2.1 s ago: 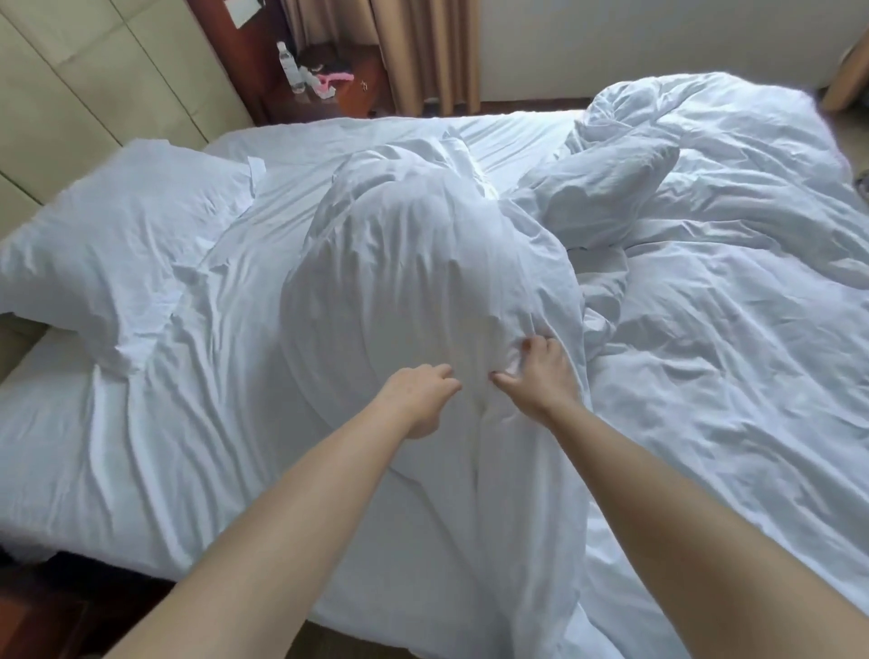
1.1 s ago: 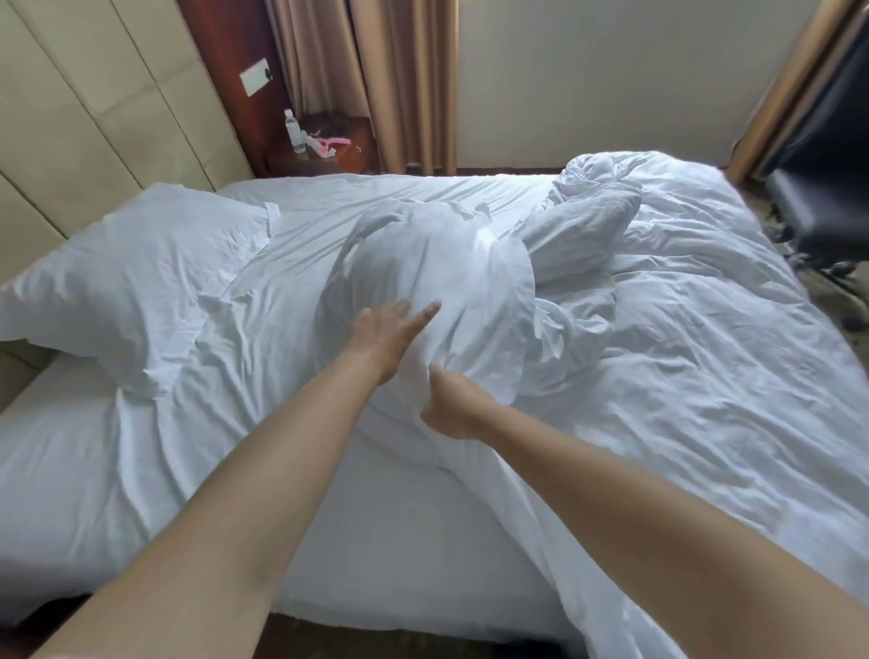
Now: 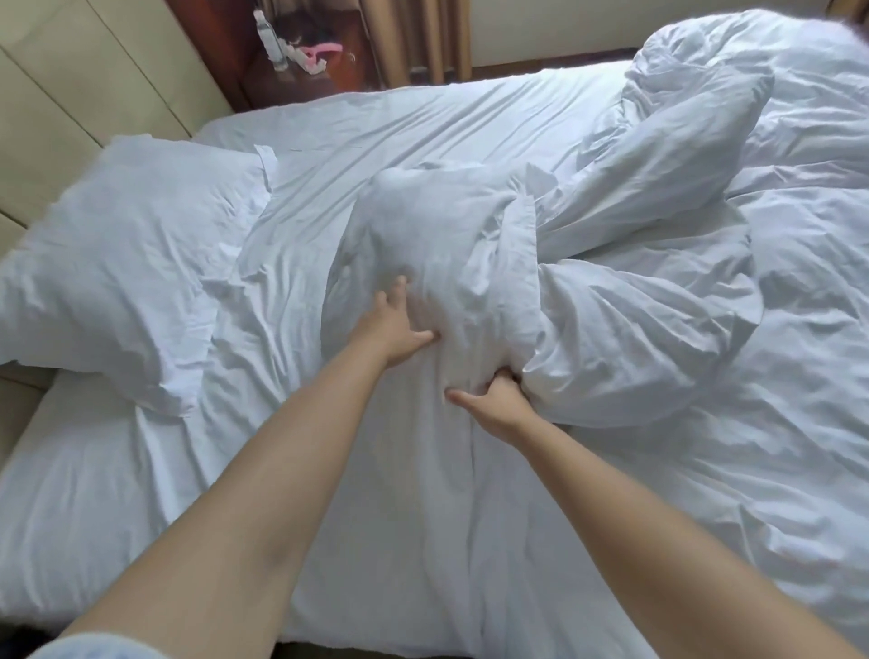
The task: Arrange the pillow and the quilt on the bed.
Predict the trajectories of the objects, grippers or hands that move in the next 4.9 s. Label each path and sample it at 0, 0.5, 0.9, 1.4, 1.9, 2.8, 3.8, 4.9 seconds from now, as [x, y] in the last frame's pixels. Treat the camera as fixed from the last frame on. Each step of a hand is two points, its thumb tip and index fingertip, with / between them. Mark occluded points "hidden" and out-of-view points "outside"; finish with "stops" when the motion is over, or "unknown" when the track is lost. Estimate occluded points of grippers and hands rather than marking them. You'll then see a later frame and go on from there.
white quilt: [638, 340] [576, 354] [391, 452] [371, 457] [370, 382] [198, 460] [223, 418] [194, 428]
left hand: [435, 334]/[398, 276] [332, 351]/[338, 339] [65, 606]/[87, 585] [100, 495]/[115, 473] [144, 402]/[175, 374] outside [35, 442]/[40, 413] outside/[0, 466]
right hand: [443, 390]/[489, 372] [376, 425]/[381, 409] [145, 611]/[173, 523] [173, 506]/[197, 454] [185, 393]/[247, 349] [15, 581]/[29, 558] [98, 438]/[87, 400] [102, 412]/[94, 410]

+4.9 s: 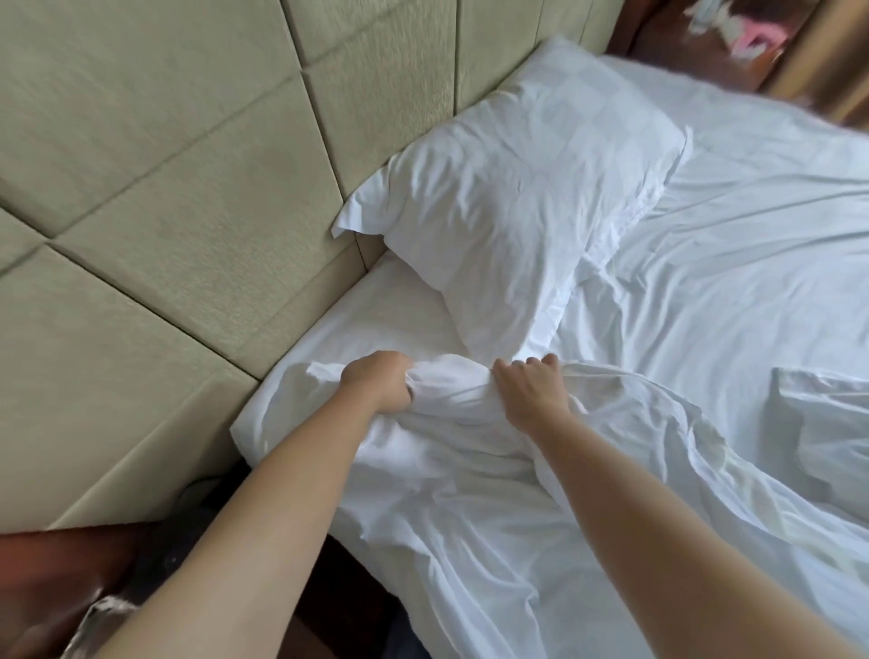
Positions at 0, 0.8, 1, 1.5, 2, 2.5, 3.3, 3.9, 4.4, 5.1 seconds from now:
white quilt: [652, 503] [400, 462] [410, 462] [384, 452] [400, 449] [855, 464] stops
left hand: [399, 384]/[404, 385] [237, 397]/[240, 368] [263, 417]/[264, 372] [238, 415]/[245, 398] [257, 420]/[251, 376] [276, 423]/[276, 373] [512, 565]/[529, 510] outside unknown
right hand: [517, 389]/[500, 375] [334, 326]/[318, 313] [341, 362]/[328, 335] [327, 325]/[317, 320] [320, 367]/[288, 333] [319, 397]/[301, 347] outside/[660, 560] outside unknown

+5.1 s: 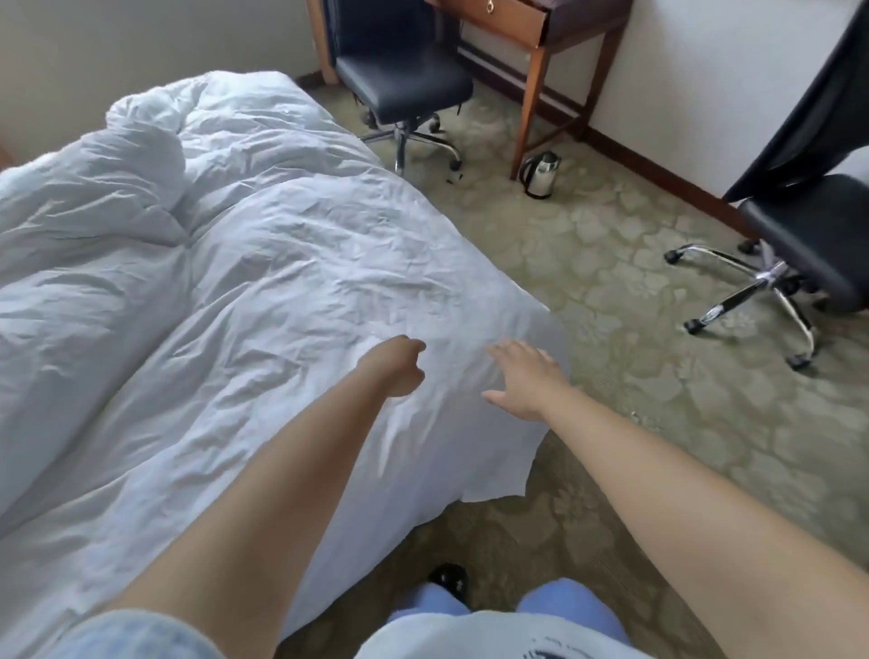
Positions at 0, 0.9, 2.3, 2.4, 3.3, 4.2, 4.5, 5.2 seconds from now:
white quilt: [204, 326] [204, 326] [204, 326] [204, 326] [204, 326] [204, 326] [204, 326] [273, 331]
left hand: [410, 365]/[420, 338] [501, 192]/[486, 186] [241, 7]/[227, 8] outside/[205, 2] [82, 21]/[66, 30] [56, 72]/[55, 90] [71, 81]/[74, 96] [87, 150]/[79, 161]
right hand: [480, 387]/[485, 338] [544, 169]/[524, 147] outside outside outside outside [14, 80]/[5, 94] [46, 139]/[42, 152]

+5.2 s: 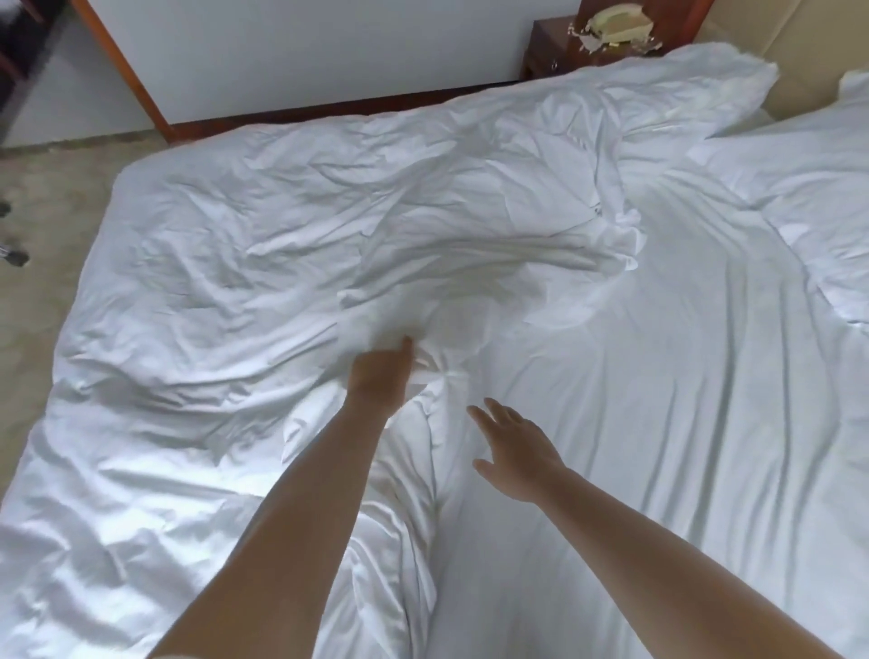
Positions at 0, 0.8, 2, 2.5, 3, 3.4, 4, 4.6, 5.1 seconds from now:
white quilt: [339, 285] [507, 390] outside outside outside outside [819, 256] [703, 282] [727, 286]
left hand: [400, 371]/[407, 331] outside outside outside outside outside outside [807, 361]/[807, 304] [838, 350]/[841, 300]
right hand: [472, 450]/[468, 394] outside outside outside outside outside outside [844, 368]/[798, 332] [851, 342]/[820, 323]

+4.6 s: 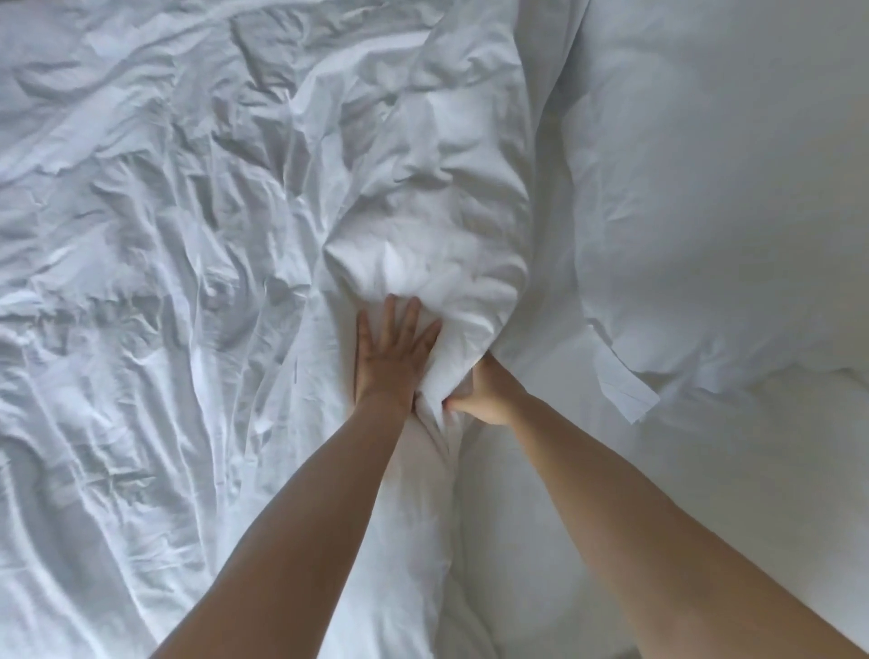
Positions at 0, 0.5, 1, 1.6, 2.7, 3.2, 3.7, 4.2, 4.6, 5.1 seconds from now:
white quilt: [217, 285] [179, 308] [5, 593] [295, 342] [22, 342] [23, 345] [63, 311] [131, 306] [92, 379] outside
left hand: [415, 387]/[434, 310] [412, 388]/[423, 320] [474, 583]/[464, 468] [568, 564]/[551, 430] [165, 449]/[165, 402] [206, 437]/[236, 376] [261, 422]/[307, 396] [329, 430]/[364, 385] [313, 482]/[353, 425] outside
right hand: [434, 408]/[456, 338] [448, 376]/[450, 337] [651, 552]/[643, 426] [663, 485]/[681, 463] [209, 468]/[190, 408] [259, 483]/[222, 433] [344, 427]/[371, 380] [387, 463]/[430, 407] [421, 526]/[415, 454] outside

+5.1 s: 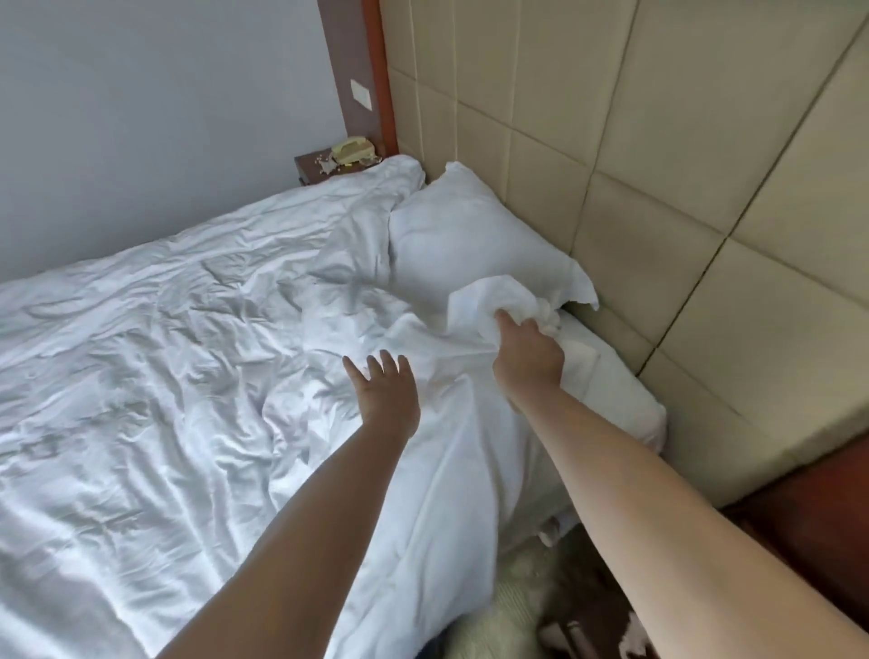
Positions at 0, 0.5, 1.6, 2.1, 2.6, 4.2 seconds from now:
white quilt: [217, 394] [313, 441] [196, 441] [178, 499] [162, 540] [266, 424]
left hand: [406, 395]/[397, 349] [539, 437]/[551, 414] [426, 483]/[447, 469] [465, 468]/[434, 465] [396, 549]/[383, 521] [407, 493]/[403, 485]
right hand: [512, 341]/[500, 306] [646, 420]/[659, 356] [413, 502]/[445, 489] [441, 574]/[438, 520] [493, 582]/[495, 591] [511, 487]/[517, 476]

